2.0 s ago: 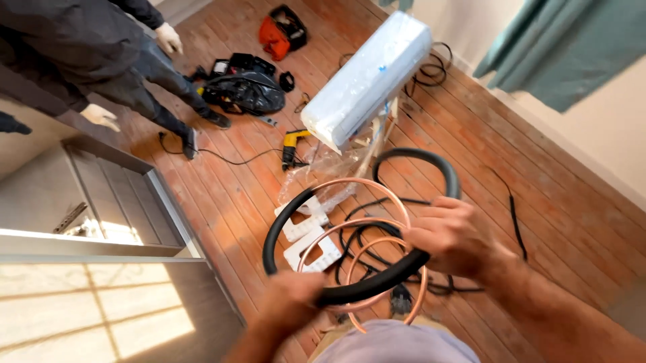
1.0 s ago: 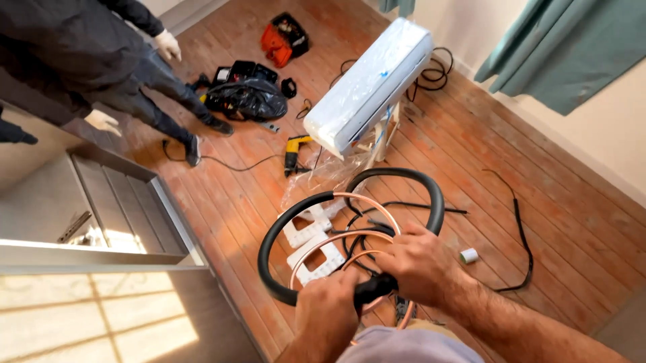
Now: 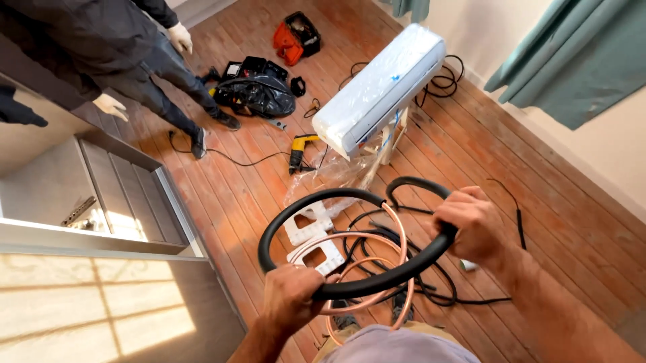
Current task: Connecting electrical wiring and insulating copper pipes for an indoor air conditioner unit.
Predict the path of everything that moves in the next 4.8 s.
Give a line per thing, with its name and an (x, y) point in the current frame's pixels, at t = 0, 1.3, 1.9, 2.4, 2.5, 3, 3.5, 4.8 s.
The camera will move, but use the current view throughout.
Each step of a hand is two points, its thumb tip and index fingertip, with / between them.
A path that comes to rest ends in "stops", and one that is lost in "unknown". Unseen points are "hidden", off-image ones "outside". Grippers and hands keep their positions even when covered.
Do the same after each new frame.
copper pipe coil with black foam insulation: (355, 252) (354, 253) (355, 250) (365, 239) (357, 247) (389, 233) (367, 232) (376, 246)
left hand: (340, 276)/(314, 286) (344, 285)/(332, 294) (345, 291)/(333, 294) (338, 300)/(327, 295) (353, 309)/(340, 305) (337, 285)/(320, 282) (358, 287)/(345, 288) (367, 314)/(349, 312)
right hand: (425, 229)/(435, 232) (403, 251)/(417, 250) (413, 230)/(424, 229) (400, 236)/(413, 240) (417, 218)/(433, 224) (420, 244)/(445, 256) (442, 205)/(447, 202) (417, 281)/(427, 273)

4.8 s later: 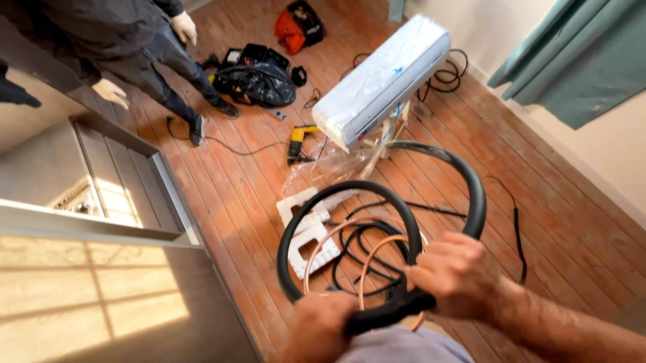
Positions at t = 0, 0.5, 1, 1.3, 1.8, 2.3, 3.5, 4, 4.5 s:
copper pipe coil with black foam insulation: (376, 244) (358, 254) (371, 232) (366, 233) (353, 240) (364, 228) (366, 232) (364, 236) (339, 244)
left hand: (362, 313)/(344, 310) (335, 294)/(330, 281) (333, 295)/(318, 288) (356, 299)/(344, 293) (364, 284)/(360, 277) (384, 283)/(363, 263) (348, 302)/(329, 295) (338, 282)/(322, 286) (321, 304)/(314, 296)
right hand: (415, 281)/(426, 274) (427, 250)/(434, 248) (411, 256)/(428, 258) (431, 203)/(429, 204) (407, 249)/(402, 262) (409, 248)/(401, 244) (445, 219)/(457, 214) (408, 253)/(426, 252) (388, 278)/(394, 269)

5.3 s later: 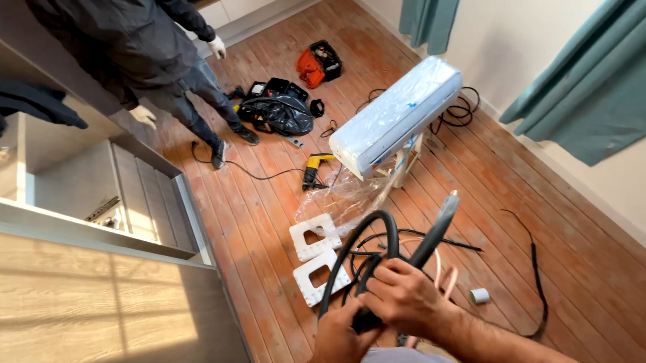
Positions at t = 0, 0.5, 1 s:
left hand: (383, 328)/(368, 308) (376, 329)/(358, 324) (358, 341)/(346, 342)
right hand: (367, 296)/(380, 296) (369, 288)/(378, 289) (397, 295)/(396, 280)

